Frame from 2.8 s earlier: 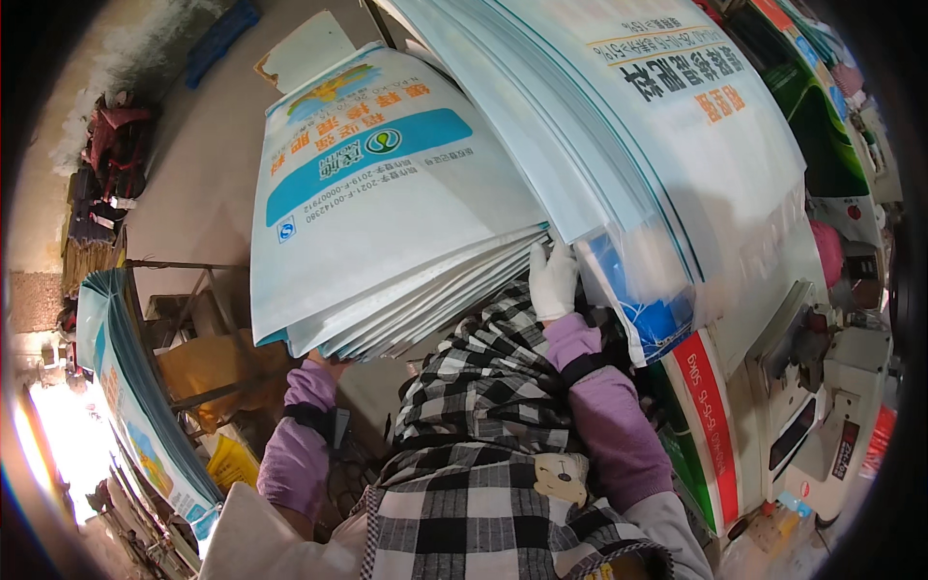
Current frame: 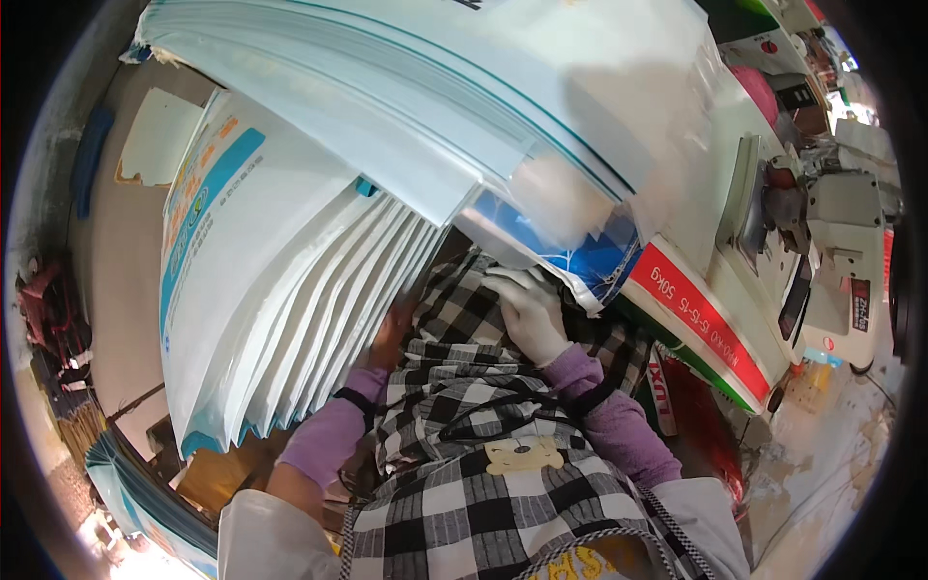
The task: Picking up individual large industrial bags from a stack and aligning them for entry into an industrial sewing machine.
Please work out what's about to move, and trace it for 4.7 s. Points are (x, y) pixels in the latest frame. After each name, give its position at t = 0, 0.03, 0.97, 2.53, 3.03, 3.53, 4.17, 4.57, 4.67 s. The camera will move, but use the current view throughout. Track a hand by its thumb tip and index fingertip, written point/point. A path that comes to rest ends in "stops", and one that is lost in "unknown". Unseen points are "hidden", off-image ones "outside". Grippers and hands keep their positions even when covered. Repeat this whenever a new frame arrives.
dark plywood board: hidden hidden hidden hidden (724, 508) (114, 278) (331, 263) (330, 274) (330, 272)
stack of printed fertilizer bags: (276, 275) (270, 277) (247, 288) (266, 227) (266, 227) (229, 339) (230, 214) stops
left hand: (401, 313)/(402, 288) (398, 309)/(400, 286) (369, 363)/(358, 337) (415, 319)/(425, 317) (456, 365)/(480, 374) (225, 376)/(226, 364) (333, 374)/(312, 359) (305, 353)/(328, 328) (304, 360)/(319, 337)
right hand: (506, 298)/(491, 283) (499, 298)/(484, 282) (507, 297)/(496, 284) (659, 533)/(669, 529) (698, 552)/(705, 549) (332, 186)/(304, 161) (396, 268)/(397, 260) (392, 298)/(389, 277) (391, 298)/(387, 275)

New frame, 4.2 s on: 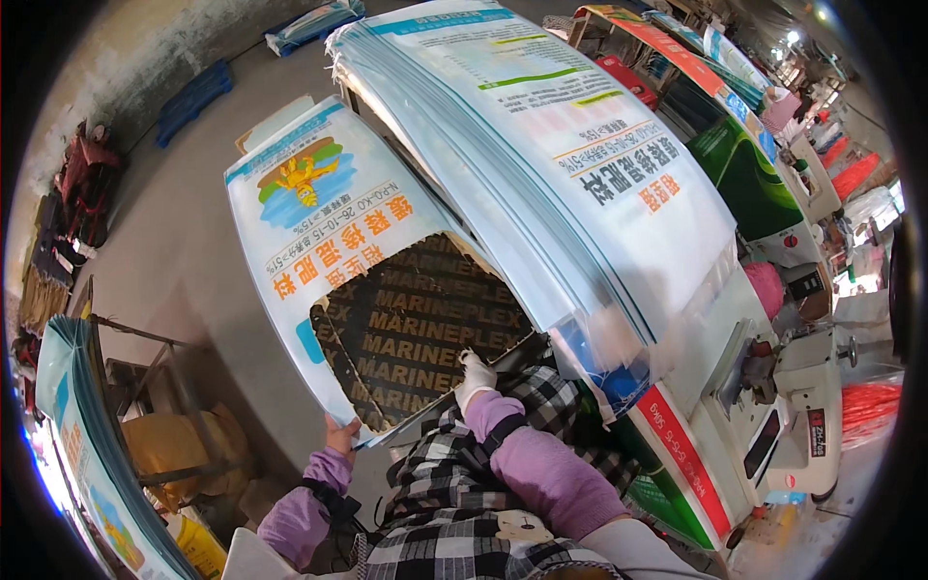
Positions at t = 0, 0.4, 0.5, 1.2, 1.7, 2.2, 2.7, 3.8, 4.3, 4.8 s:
dark plywood board: (420, 331) (418, 338) (421, 336) (426, 338) (424, 340) (432, 336) (415, 348) (520, 398) stops
white and blue fertilizer bag: (580, 145) (580, 145) (580, 145) (580, 145) (580, 145) (580, 145) (580, 145) (596, 137) stops
stack of printed fertilizer bags: (341, 246) (341, 243) (345, 245) (339, 251) (339, 246) (358, 254) (395, 235) stops
left hand: (356, 423)/(341, 402) (339, 394)/(369, 384) (335, 398)/(356, 387) (373, 417)/(336, 390) (380, 391)/(378, 343) (468, 366)/(487, 339) (572, 336)/(577, 324) (674, 310)/(672, 308) (667, 349)/(671, 348) (689, 275)/(686, 279)
right hand: (463, 359)/(464, 354) (452, 380)/(455, 364) (453, 378)/(456, 360) (465, 372)/(465, 360) (483, 371)/(497, 362) (572, 417)/(567, 401) (579, 430)/(575, 422) (686, 440)/(683, 429) (690, 336)/(673, 334) (707, 350)/(716, 350)

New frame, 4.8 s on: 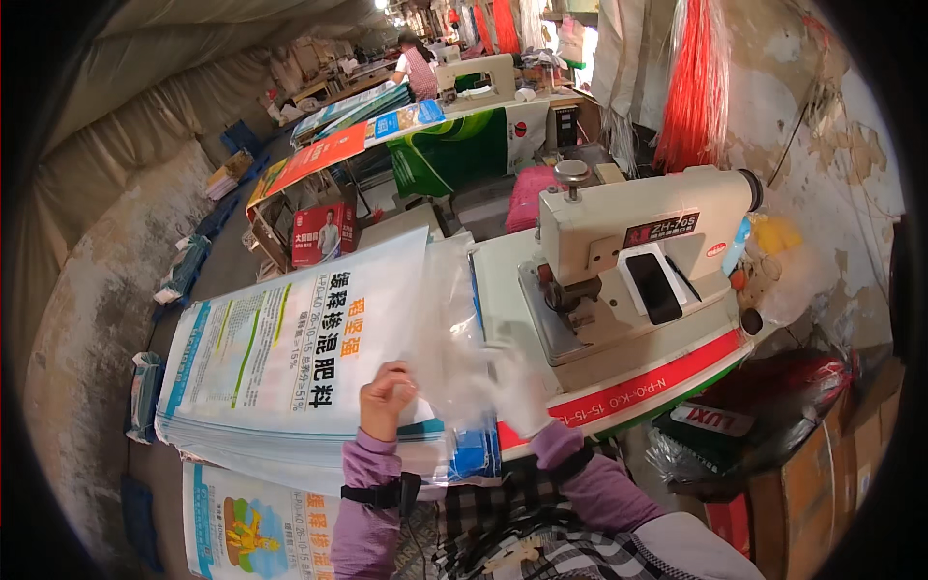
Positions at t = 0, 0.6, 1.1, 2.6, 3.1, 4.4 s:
white and blue fertilizer bag: (297, 345) (297, 341) (296, 350) (305, 431) (397, 357) (432, 359)
left hand: (399, 372)/(404, 373) (395, 384)/(396, 395) (399, 409)/(390, 424) (262, 540)/(254, 531) (469, 275)/(487, 268) (516, 474)/(517, 479)
right hand: (477, 377)/(486, 362) (426, 414)/(411, 399) (423, 437)/(406, 429) (405, 436)/(388, 428) (578, 437)/(571, 425) (547, 413)/(522, 413)

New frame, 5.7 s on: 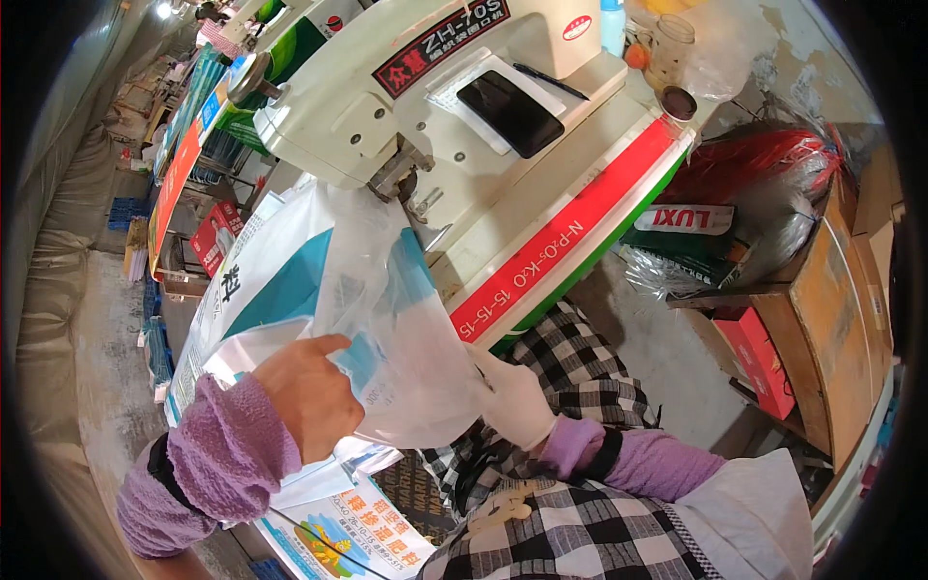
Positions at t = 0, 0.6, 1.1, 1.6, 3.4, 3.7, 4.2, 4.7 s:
white and blue fertilizer bag: (297, 304) (303, 319) (325, 336) (312, 310) (267, 317) (308, 325) (298, 307) (304, 269)
left hand: (336, 426)/(325, 415) (422, 468)/(424, 447) (467, 450)/(469, 435) (417, 430)/(427, 404) (433, 435)/(435, 425) (487, 454)/(459, 443) (325, 343)/(327, 336) (152, 272)/(152, 246)
right hand: (471, 377)/(467, 338) (439, 347)/(428, 341) (493, 393)/(483, 367) (475, 385)/(468, 330) (439, 363)/(424, 347) (509, 401)/(484, 368) (458, 329)/(455, 264) (441, 268)/(441, 221)

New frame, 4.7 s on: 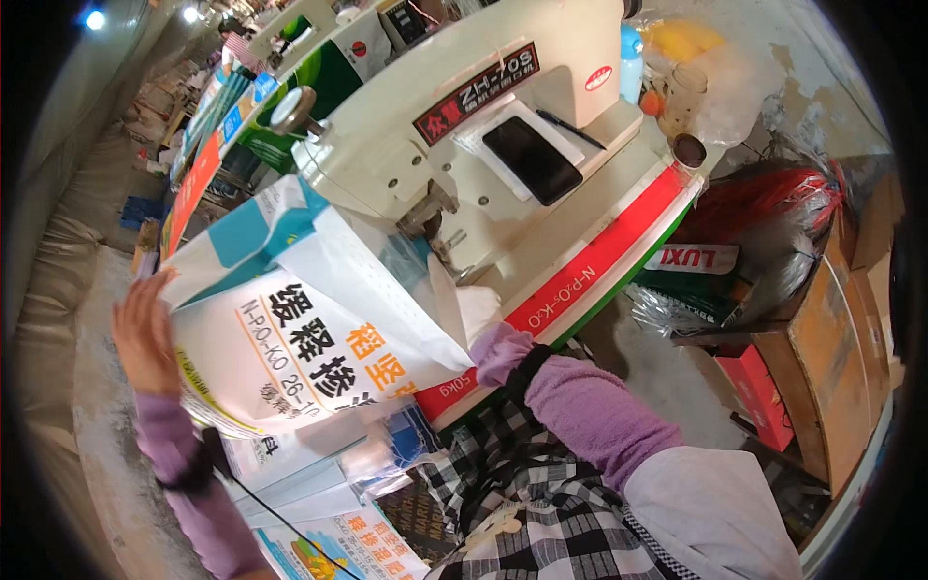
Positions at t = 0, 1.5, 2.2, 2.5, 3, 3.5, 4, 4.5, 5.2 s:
white and blue fertilizer bag: (312, 312) (252, 437) (267, 397) (239, 352) (260, 461) (238, 541) outside (345, 574) (322, 574)
white and blue fertilizer bag: (268, 449) (268, 449) (268, 449) (268, 449) (268, 449) (268, 449) (268, 449) (268, 449) (207, 440)
left hand: (160, 306)/(159, 278) (439, 323)/(422, 276) (329, 499)/(291, 455) (268, 468)/(263, 437) (286, 565)/(291, 553) (401, 538)/(400, 528) outside (483, 575)/(491, 565) (364, 365)/(345, 370)
right hand: (442, 310)/(442, 265) (496, 462)/(505, 460) (490, 394)/(498, 389) (402, 392)/(419, 375) (280, 445)/(278, 432) (352, 368)/(334, 354) (349, 510)/(332, 514) (418, 466)/(412, 466) (443, 507)/(445, 504)

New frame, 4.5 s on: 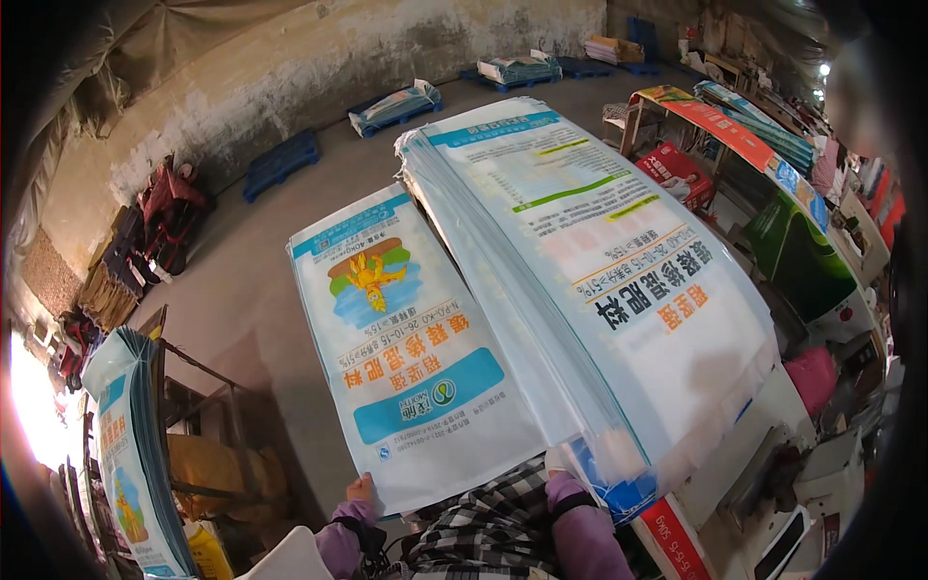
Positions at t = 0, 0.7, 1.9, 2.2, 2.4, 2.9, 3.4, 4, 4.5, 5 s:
white and blue fertilizer bag: (406, 355) (489, 411) (689, 559) (689, 559) (689, 559) (689, 559) (689, 559) (689, 559) (689, 559) hidden
white and blue fertilizer bag: (602, 254) (645, 269) (649, 266) (661, 273) (640, 266) (654, 273) (641, 265) (624, 311) (621, 329) (549, 275)
left hand: (365, 473)/(375, 481) (688, 445)/(691, 430) (687, 407)/(686, 407) (683, 442)/(687, 440) (666, 411)/(677, 393) (665, 393)/(647, 405) (646, 425)/(641, 409) (478, 440)/(490, 439) (485, 434)/(477, 425) (450, 182)/(426, 162)
right hand: (530, 445)/(526, 434) (521, 504)/(520, 502) (676, 465)/(674, 460) (674, 436)/(687, 431) (673, 424)/(678, 419) (644, 462)/(663, 431) (600, 463)/(609, 446) (720, 425)/(722, 418) (723, 441)/(724, 433) (547, 491)/(540, 467)

